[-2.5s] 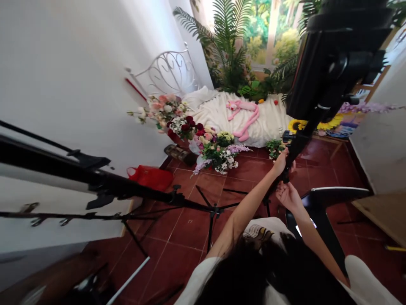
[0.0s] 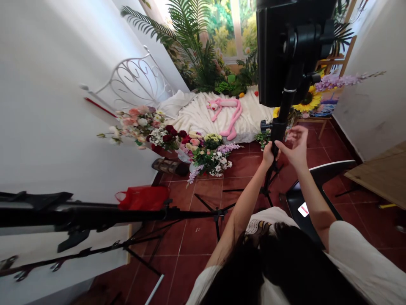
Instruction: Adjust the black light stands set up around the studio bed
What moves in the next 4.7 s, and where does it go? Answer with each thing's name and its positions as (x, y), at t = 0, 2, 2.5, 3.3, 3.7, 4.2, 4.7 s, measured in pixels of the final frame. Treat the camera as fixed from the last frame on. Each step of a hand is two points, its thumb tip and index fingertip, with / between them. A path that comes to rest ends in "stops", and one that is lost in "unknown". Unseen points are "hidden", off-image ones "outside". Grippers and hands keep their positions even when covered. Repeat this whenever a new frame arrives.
black light stand with boxy LED head: (279, 130) (276, 142) stops
left hand: (270, 136)/(276, 150) (272, 150)/(276, 157) (273, 152)/(277, 157) (273, 153)/(279, 157) (273, 153)/(277, 158) (273, 151)/(278, 156) (270, 151)/(276, 158)
right hand: (273, 143)/(288, 132) (275, 164)/(282, 159) (275, 170)/(274, 178) (278, 168)/(281, 177) (273, 166)/(281, 175) (276, 166)/(280, 177) (276, 168)/(280, 177)

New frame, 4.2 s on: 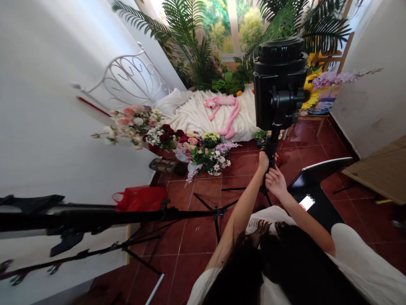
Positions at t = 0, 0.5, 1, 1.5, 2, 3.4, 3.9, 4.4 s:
black light stand with boxy LED head: (273, 140) (272, 142) (259, 182) stops
black light stand with round reflector lamp: (73, 220) (73, 220) (73, 220) (73, 220) (80, 215) (84, 207) (94, 206) (88, 206)
left hand: (270, 150)/(275, 155) (267, 150)/(273, 157) (221, 204)/(225, 203) (132, 222)/(147, 212) (125, 218)/(156, 206) (141, 212)/(155, 206) stops
right hand: (274, 165)/(278, 176) (273, 167)/(278, 175) (267, 168)/(268, 174) (244, 177)/(248, 180) (204, 189)/(210, 191) unknown

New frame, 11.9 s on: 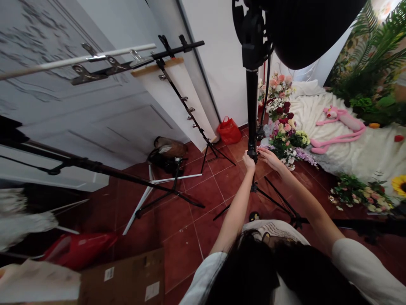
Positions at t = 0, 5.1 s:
black light stand with boxy LED head: (368, 225) outside
black light stand with round reflector lamp: (252, 127) (257, 142)
left hand: (247, 149)/(251, 152) (402, 202)/(402, 227)
right hand: (258, 151)/(257, 151) outside

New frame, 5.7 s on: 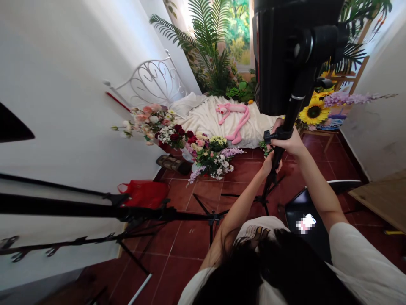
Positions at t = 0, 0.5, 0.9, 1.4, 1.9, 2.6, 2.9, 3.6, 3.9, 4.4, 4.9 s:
black light stand with boxy LED head: (286, 130) (284, 136) (282, 140) (282, 141) (282, 142) (284, 136) (285, 132) (284, 132) (284, 132) (283, 132) (287, 131)

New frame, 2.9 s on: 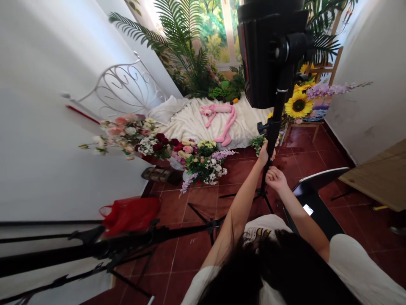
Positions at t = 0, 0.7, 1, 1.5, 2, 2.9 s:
black light stand with round reflector lamp: (105, 247) (105, 247) (105, 247) (105, 247) (105, 247) (58, 244)
left hand: (268, 136)/(274, 151) (267, 138)/(272, 154) (267, 138)/(272, 156) (266, 146)/(271, 156) unknown
right hand: (271, 167)/(279, 172) (269, 165)/(279, 174) (267, 163)/(275, 174) (270, 163)/(274, 174) (259, 180)/(268, 187) (237, 200)/(249, 200)

